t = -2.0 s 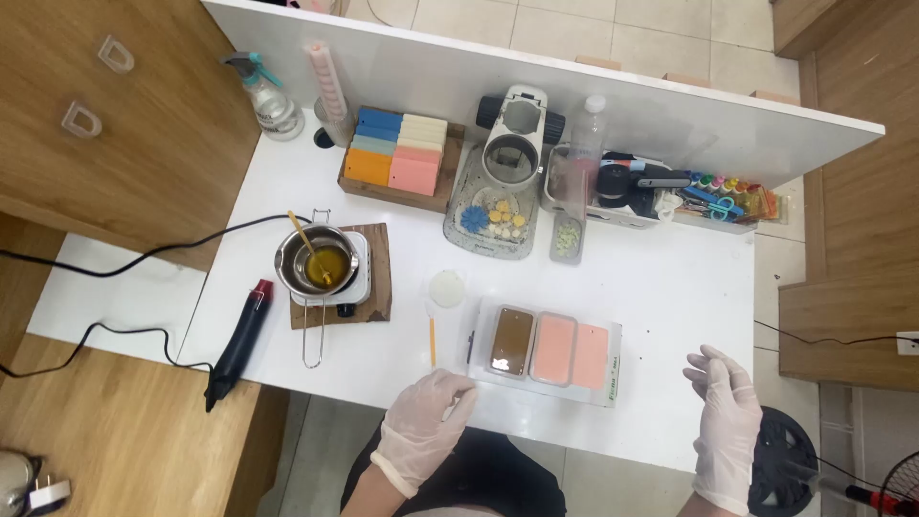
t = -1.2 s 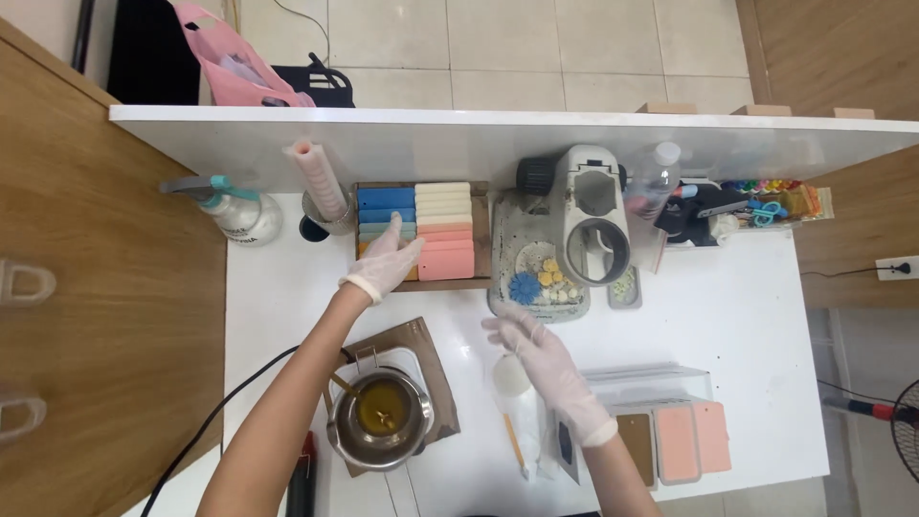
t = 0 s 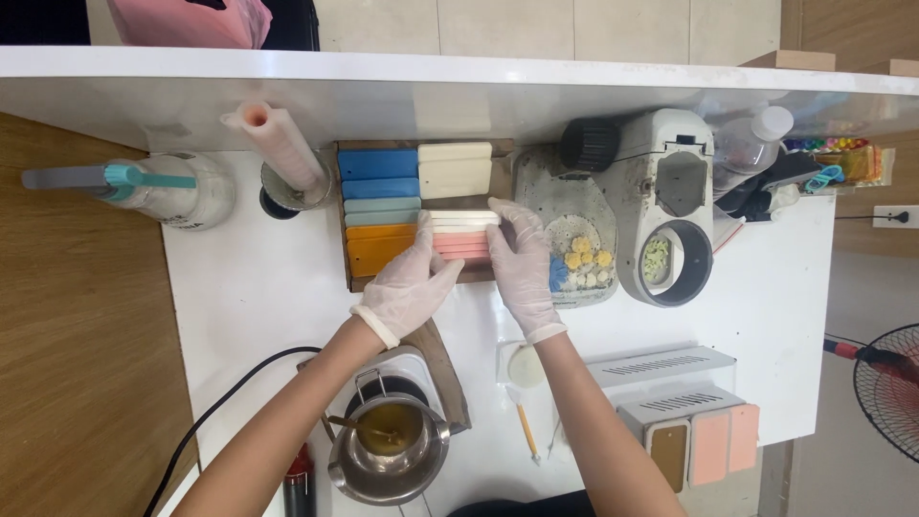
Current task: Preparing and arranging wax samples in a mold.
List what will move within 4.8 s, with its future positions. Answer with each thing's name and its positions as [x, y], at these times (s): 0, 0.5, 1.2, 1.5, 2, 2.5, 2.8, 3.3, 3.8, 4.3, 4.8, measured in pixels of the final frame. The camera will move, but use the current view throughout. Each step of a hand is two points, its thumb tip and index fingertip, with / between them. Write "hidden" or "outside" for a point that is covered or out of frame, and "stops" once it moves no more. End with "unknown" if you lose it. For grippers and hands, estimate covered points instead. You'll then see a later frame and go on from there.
left hand: [456, 268]/[415, 211] [457, 276]/[416, 219] [458, 270]/[420, 215] [459, 266]/[414, 201] [461, 267]/[417, 208] [461, 269]/[415, 208] [469, 274]/[426, 206] outside/[563, 471] outside/[499, 495] outside outside
right hand: [492, 230]/[492, 205] [489, 219]/[488, 207] [512, 197]/[502, 187] [510, 208]/[505, 194] [497, 230]/[502, 198] [514, 255]/[527, 222] [546, 349]/[541, 315] [497, 421]/[477, 406] outside/[484, 500] outside [696, 399]/[693, 366]

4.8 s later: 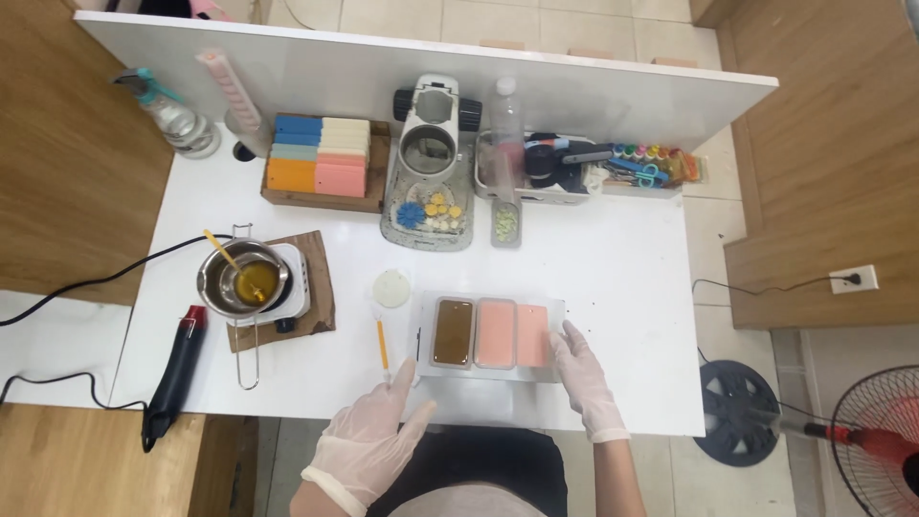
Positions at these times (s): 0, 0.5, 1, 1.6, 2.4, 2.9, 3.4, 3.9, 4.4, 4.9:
left hand: [427, 408]/[406, 358] [414, 412]/[389, 367] [350, 391]/[335, 346] [280, 348]/[295, 307] [281, 350]/[314, 318] [325, 375]/[349, 339] [404, 414]/[415, 371] [442, 406]/[446, 361] [441, 400]/[445, 357] [400, 410]/[399, 376]
right hand: [554, 339]/[566, 325] [546, 333]/[551, 321] [553, 312]/[572, 309] [527, 332]/[561, 331] [555, 345]/[562, 350] [544, 327]/[546, 331] [555, 335]/[546, 326] [547, 337]/[549, 334] [575, 334]/[568, 331] [469, 274]/[467, 271]

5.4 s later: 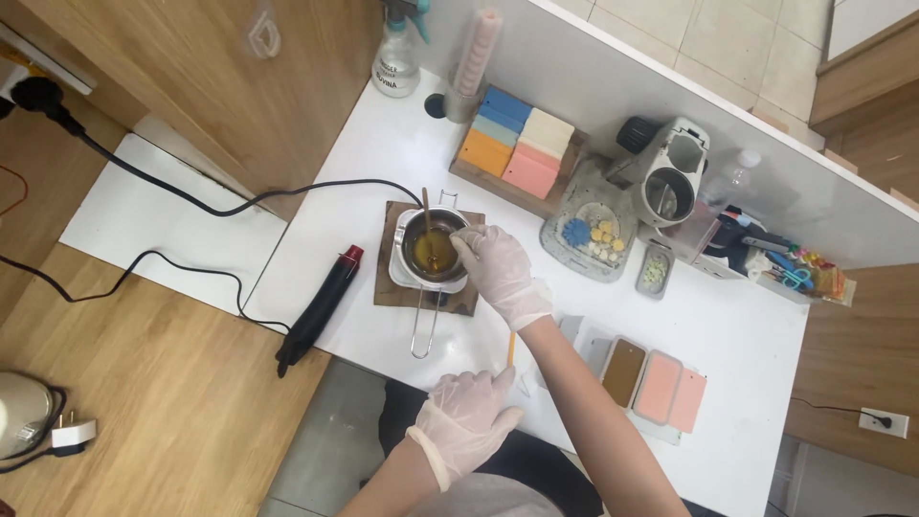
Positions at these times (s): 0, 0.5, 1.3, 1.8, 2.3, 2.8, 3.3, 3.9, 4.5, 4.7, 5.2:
gold stirring spoon: [428, 227] [428, 227] [453, 195] [464, 234] [471, 224] [490, 228] [477, 244] stops
steel melting pot with wire handle: [435, 247] [435, 247] [435, 247] [435, 247] [459, 221] [464, 222] [458, 223] [458, 234] stops
left hand: [515, 413]/[507, 374] [464, 384]/[459, 353] [435, 345]/[415, 331] [432, 331]/[432, 315] [426, 275]/[447, 298] [410, 258]/[429, 281] [397, 242]/[408, 263] [444, 258]/[445, 238] [748, 354]/[729, 339] [737, 348]/[717, 338] [738, 339]/[704, 337]
right hand: [455, 245]/[458, 239] [462, 238]/[466, 237] [436, 197]/[459, 182] [464, 226]/[466, 220] [492, 219]/[488, 212] [512, 229]/[504, 226] [511, 247]/[503, 246] [560, 341]/[555, 326] [715, 462]/[693, 443] [700, 460]/[675, 439] [706, 436]/[673, 417]

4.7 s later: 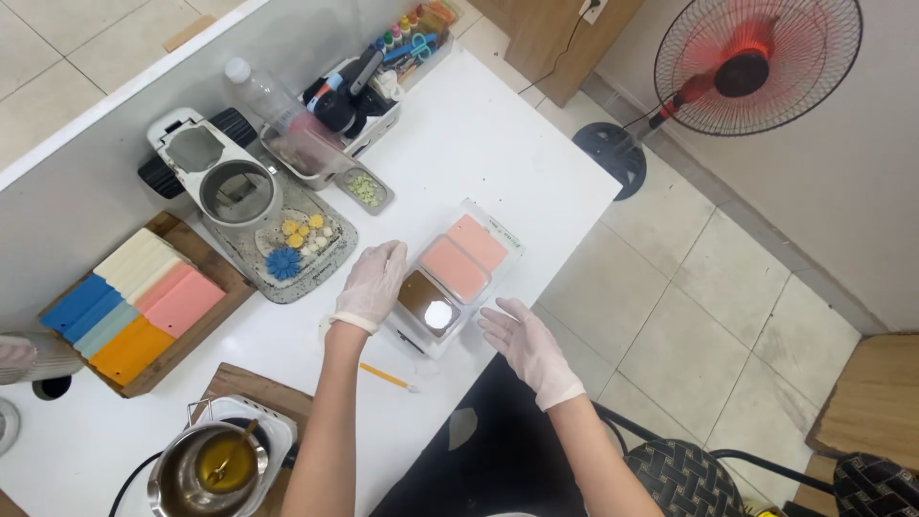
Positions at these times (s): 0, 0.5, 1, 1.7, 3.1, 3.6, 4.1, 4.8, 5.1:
mold with pink wax: [454, 270] [454, 270] [437, 280] [441, 278] [336, 358] [344, 395] [303, 359] [346, 274] [343, 264]
left hand: [402, 250]/[399, 246] [396, 242]/[396, 254] [411, 232]/[403, 261] [423, 224]/[414, 253] [267, 372]/[301, 339] [295, 402]/[316, 379] [262, 352]/[291, 337] [329, 245]/[332, 250] [335, 251]/[331, 249]
right hand: [512, 301]/[495, 301] [493, 287]/[476, 293] [490, 278]/[461, 297] [494, 265]/[466, 290] [443, 250]/[446, 225] [427, 289]/[422, 264] [451, 278]/[446, 255] [483, 271]/[481, 253] [480, 285]/[475, 272]

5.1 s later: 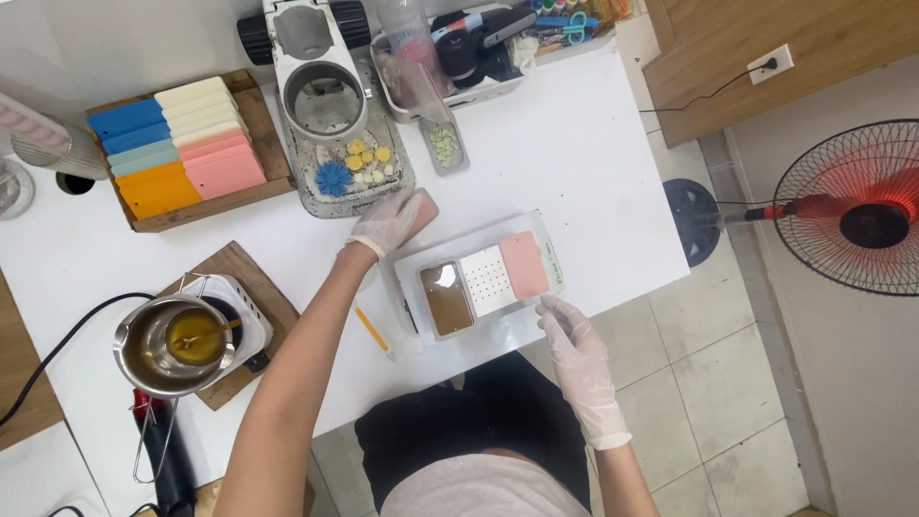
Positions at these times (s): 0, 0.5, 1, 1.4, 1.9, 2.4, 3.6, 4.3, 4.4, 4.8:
mold with brown wax: [447, 299] [447, 299] [457, 306] [460, 304] [471, 300] [473, 298] [483, 289] [492, 289] stops
left hand: [417, 201]/[412, 193] [388, 315]/[405, 302] [403, 314]/[424, 298] [412, 310]/[434, 296] [428, 306]/[442, 292] [441, 305]/[447, 287] [456, 292]/[461, 286] [469, 289]/[474, 279] [471, 291]/[474, 281] [465, 302]/[465, 289]
right hand: [547, 319]/[546, 300] [519, 294]/[503, 282] [503, 284]/[484, 278] [500, 288]/[482, 279] [521, 288]/[506, 273] [571, 267]/[558, 252] [575, 266]/[565, 253] [562, 268]/[548, 252] [558, 267]/[546, 250] [566, 268]/[551, 253]

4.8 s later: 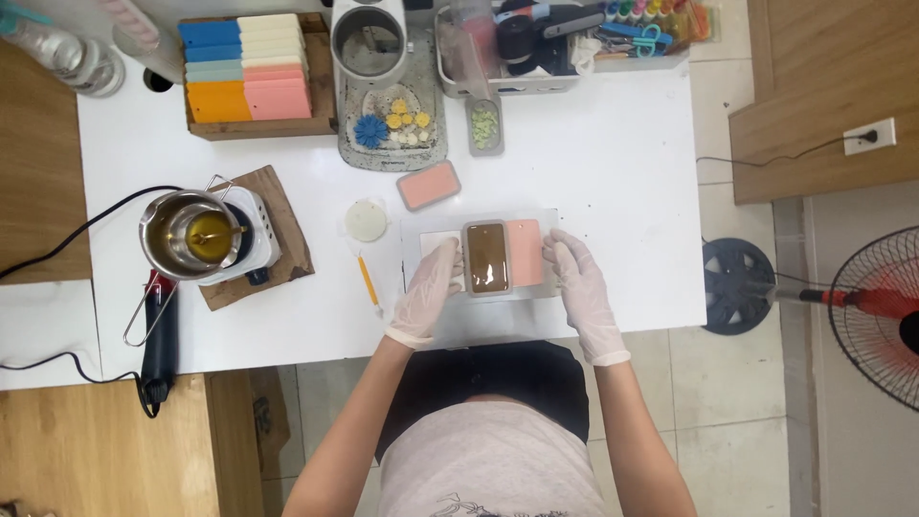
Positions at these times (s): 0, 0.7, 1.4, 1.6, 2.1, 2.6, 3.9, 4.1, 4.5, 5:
orange-handled craft tool: [369, 283] [349, 272] [462, 318] [483, 313] [479, 312] [477, 292] [476, 286] stops
left hand: [443, 250]/[454, 246] [362, 280]/[345, 277] [453, 351]/[449, 311] [444, 333]/[434, 291] [451, 304]/[445, 272] [446, 297]/[441, 266] stops
right hand: [557, 249]/[551, 235] [473, 288]/[465, 266] [455, 331]/[448, 326] [477, 329]/[476, 309] [482, 327]/[487, 304] [480, 308]/[484, 287] [476, 302]/[483, 283] stops

